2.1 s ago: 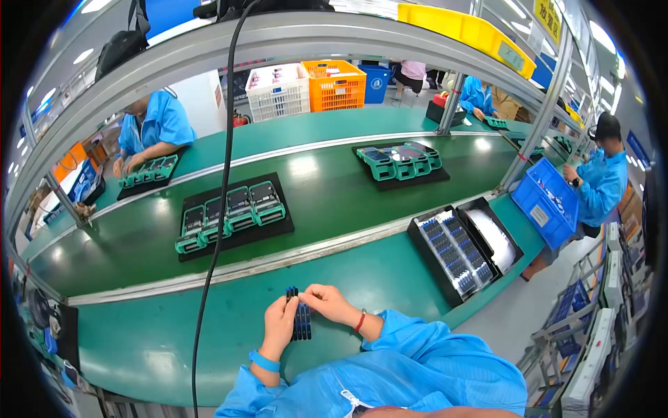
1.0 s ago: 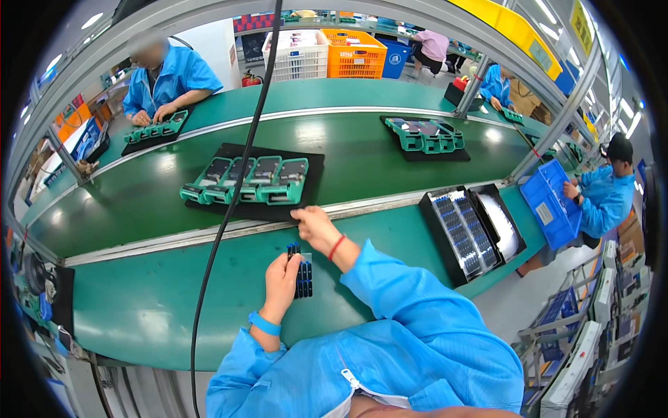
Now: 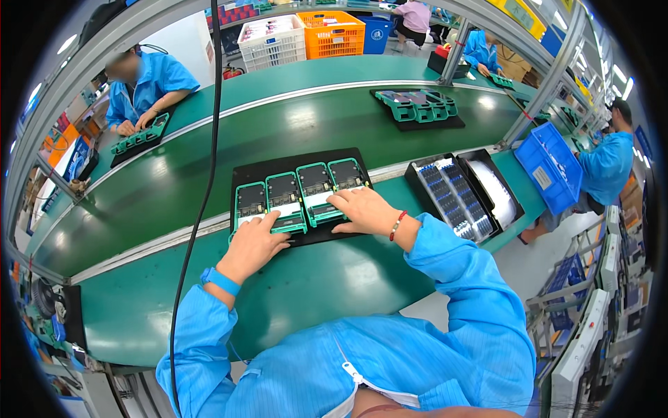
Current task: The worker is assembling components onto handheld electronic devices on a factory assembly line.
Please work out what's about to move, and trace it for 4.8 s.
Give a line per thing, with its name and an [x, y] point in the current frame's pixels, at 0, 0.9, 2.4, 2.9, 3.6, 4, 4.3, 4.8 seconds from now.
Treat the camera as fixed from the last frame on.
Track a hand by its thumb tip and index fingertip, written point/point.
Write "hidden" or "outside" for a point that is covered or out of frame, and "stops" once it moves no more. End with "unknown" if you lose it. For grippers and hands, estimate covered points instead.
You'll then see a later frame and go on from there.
clear sheet of black adhesive strips: [281, 234] [242, 184] [265, 248] [287, 271] [268, 251] [266, 251] [265, 270] [291, 261]
green handheld terminal: [248, 209] [273, 184] [290, 201] stops
green handheld terminal: [285, 202] [249, 144] [259, 202] stops
green handheld terminal: [318, 193] [365, 109] [357, 178] stops
green handheld terminal: [350, 183] [350, 145] [325, 191] stops
left hand: [284, 247]/[285, 239] [219, 163]/[230, 162] [248, 229]/[257, 224] [276, 249]/[282, 256] [261, 244]/[255, 249] [261, 248]/[254, 251] [255, 247]/[264, 252] [287, 250]/[283, 250]
right hand: [336, 226]/[333, 201] [389, 112]/[374, 121] [347, 228]/[359, 180] [292, 249]/[293, 241] [269, 213]/[268, 208] [265, 215]/[271, 196] [267, 227]/[269, 218] [302, 210]/[305, 206]

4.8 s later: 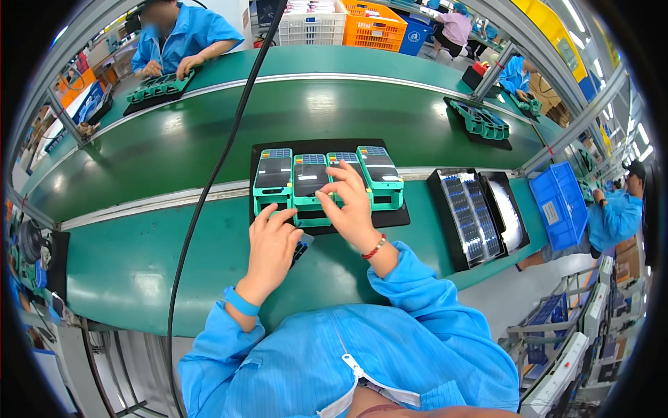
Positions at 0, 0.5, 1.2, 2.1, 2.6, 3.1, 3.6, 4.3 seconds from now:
clear sheet of black adhesive strips: [300, 247] [304, 248] [312, 258] [340, 240] [333, 231] [331, 238] [325, 244] [333, 228]
left hand: [298, 234]/[293, 233] [306, 236]/[296, 236] [310, 222]/[329, 233] [337, 221]/[336, 223] [329, 231]/[317, 197] [330, 240]/[330, 221] [328, 236]/[327, 223] [329, 225]/[327, 226]
right hand: [321, 196]/[325, 192] [325, 194]/[335, 175] [355, 214]/[359, 211] [360, 194]/[368, 174] [334, 237]/[329, 234] [334, 241]/[332, 234] [332, 242]/[330, 239] [354, 225]/[359, 221]

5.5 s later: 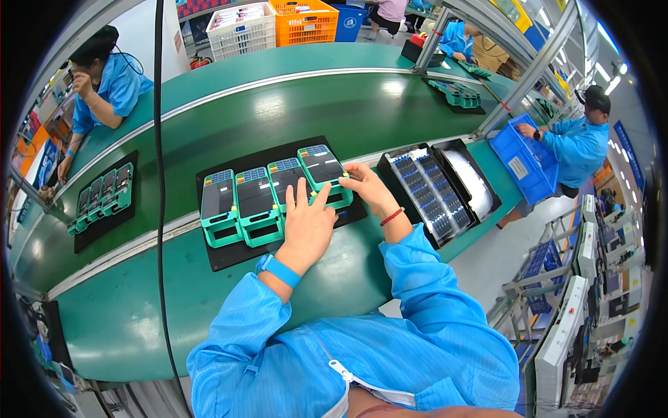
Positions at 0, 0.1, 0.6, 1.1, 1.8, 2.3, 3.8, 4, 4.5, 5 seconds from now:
clear sheet of black adhesive strips: hidden hidden [259, 266] [242, 251] [208, 278] [195, 290] [265, 273] [266, 269] [174, 217] [213, 303]
black foam tray: [279, 204] [279, 204] [275, 204] [259, 125] [302, 116] stops
green handheld terminal: [257, 203] [257, 203] [254, 203] [241, 122] [293, 114] stops
green handheld terminal: [219, 206] [219, 206] [215, 207] [215, 129] [266, 116] stops
green handheld terminal: [325, 173] [325, 173] [323, 177] [293, 105] [339, 104] stops
green handheld terminal: [289, 183] [289, 183] [288, 194] [267, 114] [318, 110] stops
black foam tray: [105, 203] [105, 203] [105, 203] [105, 203] [105, 203] [107, 205] [259, 236] stops
green handheld terminal: [81, 210] [81, 210] [81, 210] [81, 210] [81, 210] [80, 213] [206, 245] [207, 245] [208, 226] [234, 218]
green handheld terminal: [94, 201] [94, 201] [94, 201] [94, 201] [94, 201] [94, 204] [243, 229] [244, 228] [177, 188] [189, 237]
green handheld terminal: [109, 192] [109, 192] [109, 192] [109, 192] [109, 192] [112, 193] [278, 212] [279, 210] [312, 136] [310, 191]
green handheld terminal: [124, 185] [124, 185] [124, 185] [124, 185] [124, 185] [127, 185] [305, 194] [305, 194] [288, 180] [272, 214]
left hand: [334, 217]/[325, 215] [333, 215]/[326, 213] [253, 259]/[261, 246] [230, 244]/[241, 233] [193, 268]/[229, 273] [180, 276]/[203, 292] [258, 282]/[260, 269] [258, 276]/[257, 266] [157, 217]/[168, 204] [191, 292]/[201, 281]
right hand: [338, 180]/[341, 167] [340, 179]/[345, 166] [304, 222]/[293, 241] [282, 123]/[277, 144] [173, 186]/[173, 195] [152, 200]/[157, 200] [311, 247]/[297, 221] [310, 242]/[298, 218] [338, 138]/[323, 147] [338, 243]/[337, 220]

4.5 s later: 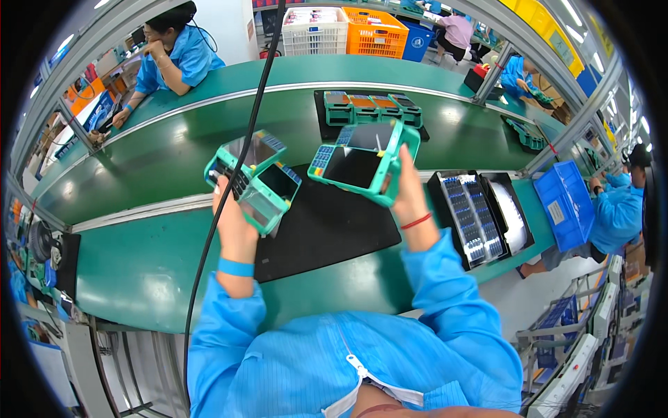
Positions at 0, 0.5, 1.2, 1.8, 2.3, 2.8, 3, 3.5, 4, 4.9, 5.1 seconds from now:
clear sheet of black adhesive strips: [235, 183] [252, 270] [260, 249] [284, 251] [266, 256] [259, 259] [265, 262] [268, 265] [279, 259] [295, 255] [298, 254]
green handheld terminal: [271, 195] [297, 198] stops
green handheld terminal: [247, 156] [245, 204] [257, 213] [261, 208] stops
green handheld terminal: [378, 139] [366, 190] stops
green handheld terminal: [353, 171] [332, 198] stops
left hand: [219, 178]/[232, 170] [233, 255]/[245, 248] [231, 227]/[241, 226] [280, 241]/[280, 242] [258, 246]/[256, 256] [252, 252]/[252, 256] [258, 257]/[255, 258] [263, 262]/[257, 264] [272, 251]/[271, 246] [291, 253]/[285, 253] [290, 248]/[290, 249]
right hand: [400, 146]/[385, 152] [382, 242]/[385, 221] [356, 241]/[363, 195] [342, 230]/[342, 212] [285, 240]/[286, 227] [274, 225]/[277, 220] [268, 224]/[271, 219] [274, 219]/[274, 194] [289, 244]/[287, 236] [312, 214]/[319, 194] [314, 214]/[319, 199]

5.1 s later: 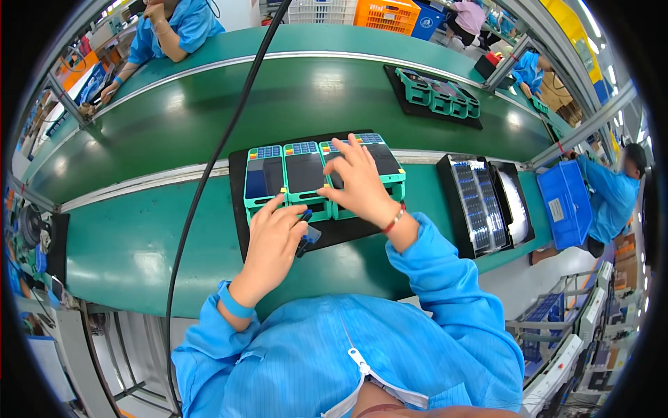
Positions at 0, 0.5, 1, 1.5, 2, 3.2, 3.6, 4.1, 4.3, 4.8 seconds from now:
clear sheet of black adhesive strips: [307, 234] [310, 237] [327, 239] [346, 241] [364, 238] [348, 224] [296, 239] [279, 215] [283, 198] [316, 206]
black foam tray: [317, 193] [317, 193] [317, 193] [317, 193] [317, 193] [317, 193] [316, 178] [333, 97] stops
green handheld terminal: [306, 178] [306, 178] [306, 178] [306, 178] [306, 178] [306, 178] [305, 167] [345, 84] stops
green handheld terminal: [264, 180] [264, 180] [264, 180] [264, 180] [264, 180] [264, 180] [260, 165] [295, 85] stops
green handheld terminal: [381, 161] [381, 161] [381, 161] [381, 161] [381, 161] [381, 161] [373, 159] [379, 87] stops
green handheld terminal: [336, 168] [336, 168] [336, 168] [336, 168] [336, 168] [336, 168] [338, 168] [352, 87] stops
left hand: [298, 227]/[298, 228] [307, 217]/[315, 227] [342, 231]/[334, 228] [346, 223]/[347, 223] [362, 220]/[361, 226] [345, 201]/[342, 206] [282, 202]/[298, 215] [252, 181]/[275, 184] [259, 178]/[280, 177] [303, 200]/[306, 195]
right hand: [323, 190]/[330, 175] [363, 200]/[369, 197] [368, 189]/[376, 178] [362, 195]/[368, 181] [413, 177]/[417, 176] [407, 191]/[398, 199] [341, 202]/[318, 231] [319, 117]/[312, 126] [300, 203]/[299, 196] [327, 202]/[317, 198]

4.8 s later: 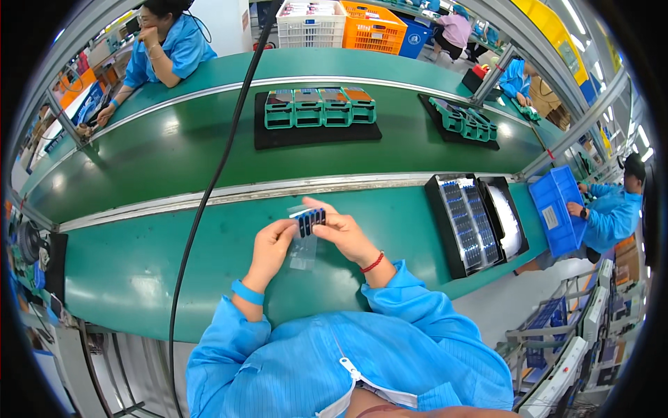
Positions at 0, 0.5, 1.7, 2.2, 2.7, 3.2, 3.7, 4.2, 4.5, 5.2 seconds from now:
clear sheet of black adhesive strips: [306, 232] [303, 233] [293, 224] [290, 225] [291, 231] [289, 229] [292, 231] [293, 232] [294, 242] [288, 236]
left hand: [292, 226]/[296, 221] [303, 242]/[302, 211] [289, 224]/[292, 233] [286, 225]/[287, 235] [289, 227]/[291, 233] [289, 227]/[292, 230] [285, 225]/[289, 234] [287, 230]/[288, 241] [290, 232]/[300, 239] [287, 229]/[294, 235]
right hand: [315, 228]/[306, 225] [307, 233]/[301, 229] [301, 226]/[296, 225] [299, 228]/[296, 226] stops

